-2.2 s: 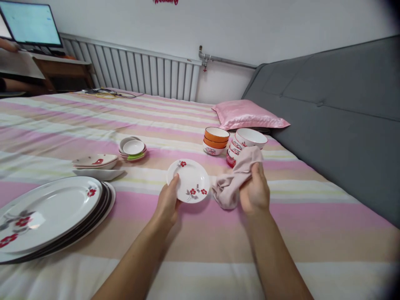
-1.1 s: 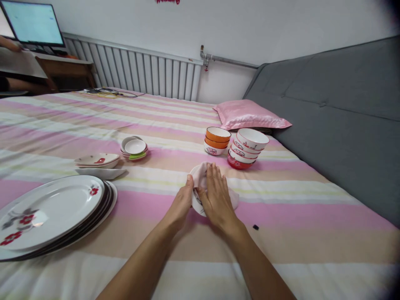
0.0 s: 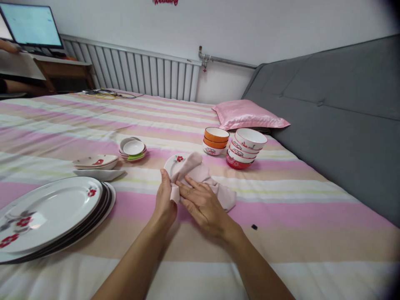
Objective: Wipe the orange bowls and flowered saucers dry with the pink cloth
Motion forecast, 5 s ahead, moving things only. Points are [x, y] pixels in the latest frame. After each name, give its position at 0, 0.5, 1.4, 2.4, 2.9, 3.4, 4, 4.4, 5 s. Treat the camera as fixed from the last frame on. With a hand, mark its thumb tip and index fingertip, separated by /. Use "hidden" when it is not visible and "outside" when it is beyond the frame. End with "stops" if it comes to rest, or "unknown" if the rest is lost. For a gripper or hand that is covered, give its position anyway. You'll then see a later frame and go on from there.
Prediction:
white saucer with red flowers: [183, 173] [178, 173] [201, 179] [201, 208] [209, 180] [207, 179] [203, 195] [201, 214] [200, 213]
pink cloth: [201, 179] [195, 182] [207, 197] [214, 206] [214, 198] [216, 198] [218, 198] [216, 210] [217, 209]
left hand: [165, 168]/[181, 165] [157, 168]/[171, 164] [201, 188]/[204, 184] [195, 205]/[200, 198] [210, 192]/[210, 199] [206, 186]/[209, 185] [199, 197]/[199, 200] [192, 209]/[195, 204] [193, 184]/[200, 196]
right hand: [182, 201]/[172, 184] [192, 189]/[193, 191] [218, 176]/[216, 177] [206, 183]/[207, 184] [221, 173]/[219, 175] unknown

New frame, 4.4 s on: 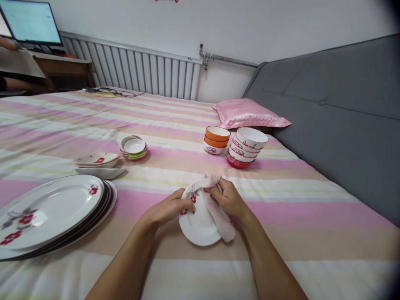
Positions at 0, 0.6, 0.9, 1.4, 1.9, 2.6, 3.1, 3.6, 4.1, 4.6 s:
white saucer with red flowers: [202, 212] [202, 211] [209, 180] [204, 182] [198, 191] [194, 214] [207, 186] [205, 183] [198, 188] [196, 198]
pink cloth: [217, 208] [219, 208] [216, 195] [214, 193] [214, 197] [212, 209] [217, 195] [212, 195] [210, 197] [211, 200]
left hand: [194, 208]/[196, 202] [194, 183]/[202, 195] [207, 190]/[208, 189] [198, 182]/[197, 169] [189, 190]/[197, 180] [188, 198]/[198, 188] [191, 175]/[203, 184] [199, 184]/[198, 168] [189, 187]/[194, 172] [188, 193]/[197, 183]
right hand: [206, 187]/[204, 186] [207, 182]/[205, 180] [223, 170]/[220, 171] [220, 171]/[218, 171] [214, 175]/[213, 175] [200, 188]/[202, 188] [222, 170]/[221, 171] [221, 172]/[221, 172] [215, 175]/[214, 177] [210, 178]/[209, 183]

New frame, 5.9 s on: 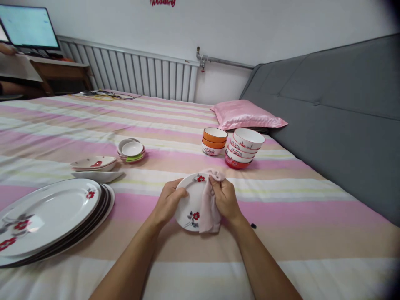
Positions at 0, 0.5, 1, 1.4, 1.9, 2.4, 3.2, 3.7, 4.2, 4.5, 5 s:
white saucer with red flowers: [195, 202] [189, 190] [184, 181] [179, 177] [207, 176] [200, 204] [185, 180] [181, 177] [195, 175] [200, 192] [193, 182]
pink cloth: [210, 204] [208, 204] [204, 207] [198, 212] [222, 201] [225, 209] [209, 211] [203, 215] [213, 206] [225, 208] [217, 208]
left hand: [188, 194]/[194, 191] [179, 186]/[180, 185] [171, 183]/[171, 179] [167, 180]/[167, 172] [186, 177]/[190, 189] [199, 185]/[198, 198] [172, 169]/[176, 174] [163, 169]/[168, 170] [178, 173]/[189, 181] [195, 188]/[198, 183] [185, 181]/[182, 177]
right hand: [210, 176]/[210, 188] [209, 176]/[201, 177] [203, 180]/[199, 187] [194, 185]/[190, 192] [228, 168]/[220, 176] [213, 181]/[210, 192] [201, 184]/[193, 191] [192, 189]/[188, 200] [215, 173]/[207, 176] [218, 173]/[213, 176] [212, 174]/[203, 180]

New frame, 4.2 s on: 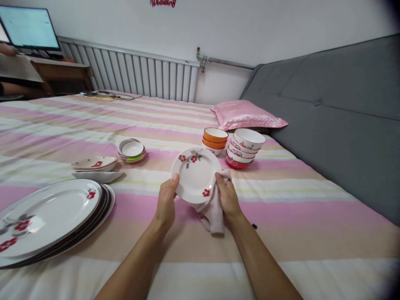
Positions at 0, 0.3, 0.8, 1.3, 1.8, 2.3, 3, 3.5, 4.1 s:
white saucer with red flowers: [196, 175] [201, 192] [194, 183] [190, 173] [200, 188] [198, 206] [190, 192] [184, 182] [201, 187]
pink cloth: [214, 207] [226, 208] [218, 208] [206, 212] [224, 208] [225, 213] [216, 210] [207, 212] [223, 209]
left hand: [179, 173]/[190, 181] [196, 188]/[199, 183] [186, 181]/[183, 177] [188, 178]/[190, 174] [187, 180]/[198, 182] [196, 187]/[199, 190] [187, 175]/[186, 178] [173, 171]/[172, 171] [184, 176]/[191, 189]
right hand: [216, 173]/[207, 176] [219, 173]/[214, 176] [213, 174]/[204, 180] [205, 178]/[193, 178] [216, 176]/[209, 176] [208, 190]/[202, 190] [204, 183]/[199, 188] [198, 182]/[193, 187] [214, 175]/[211, 178]

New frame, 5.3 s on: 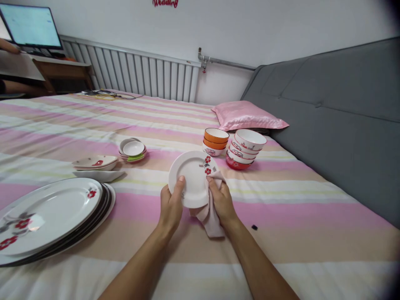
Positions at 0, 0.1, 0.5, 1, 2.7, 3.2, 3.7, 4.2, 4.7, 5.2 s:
white saucer with red flowers: [193, 179] [192, 178] [195, 176] [197, 193] [192, 174] [200, 184] [200, 196] [191, 182] [182, 175] [189, 180]
pink cloth: [211, 210] [211, 210] [210, 210] [224, 212] [209, 211] [224, 211] [228, 211] [214, 211] [210, 207] [213, 193]
left hand: [184, 175]/[188, 179] [183, 176]/[187, 180] [193, 182]/[195, 190] unknown
right hand: [208, 176]/[201, 175] [207, 176]/[200, 177] [210, 176]/[203, 173] [212, 181]/[205, 179] [204, 180]/[196, 182] [215, 179]/[209, 177] [212, 183]/[208, 184] [206, 178]/[198, 180] [212, 176]/[203, 181] [215, 177]/[210, 164]

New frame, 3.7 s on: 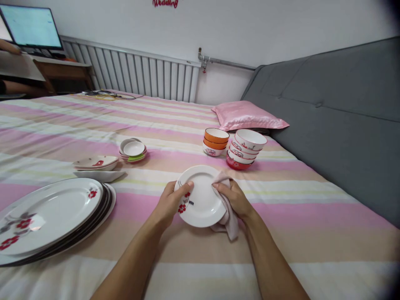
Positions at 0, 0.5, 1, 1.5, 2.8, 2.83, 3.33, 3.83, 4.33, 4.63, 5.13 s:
white saucer with red flowers: [201, 196] [192, 181] [183, 175] [190, 180] [182, 176] [182, 176] [173, 173] [181, 176] [187, 175] [194, 178] [199, 184]
pink cloth: [229, 211] [215, 211] [211, 207] [214, 193] [193, 194] [194, 194] [196, 189] [202, 191] [204, 198] [207, 200] [212, 201]
left hand: [195, 182]/[195, 190] [183, 174]/[185, 178] [173, 170]/[176, 172] [180, 171]/[188, 180] [159, 167]/[175, 180] [159, 167]/[175, 179] [148, 170]/[162, 166] [158, 168]/[173, 168] [172, 169]/[181, 172] [196, 181]/[192, 180] [199, 189]/[198, 186]
right hand: [213, 183]/[209, 183] [207, 178]/[199, 180] [213, 176]/[204, 181] [216, 177]/[210, 164] [186, 210]/[171, 194] [186, 210]/[171, 194] [193, 199]/[183, 182] [201, 187]/[205, 163] [203, 181]/[211, 165] [206, 180]/[207, 171] [216, 176]/[214, 174]

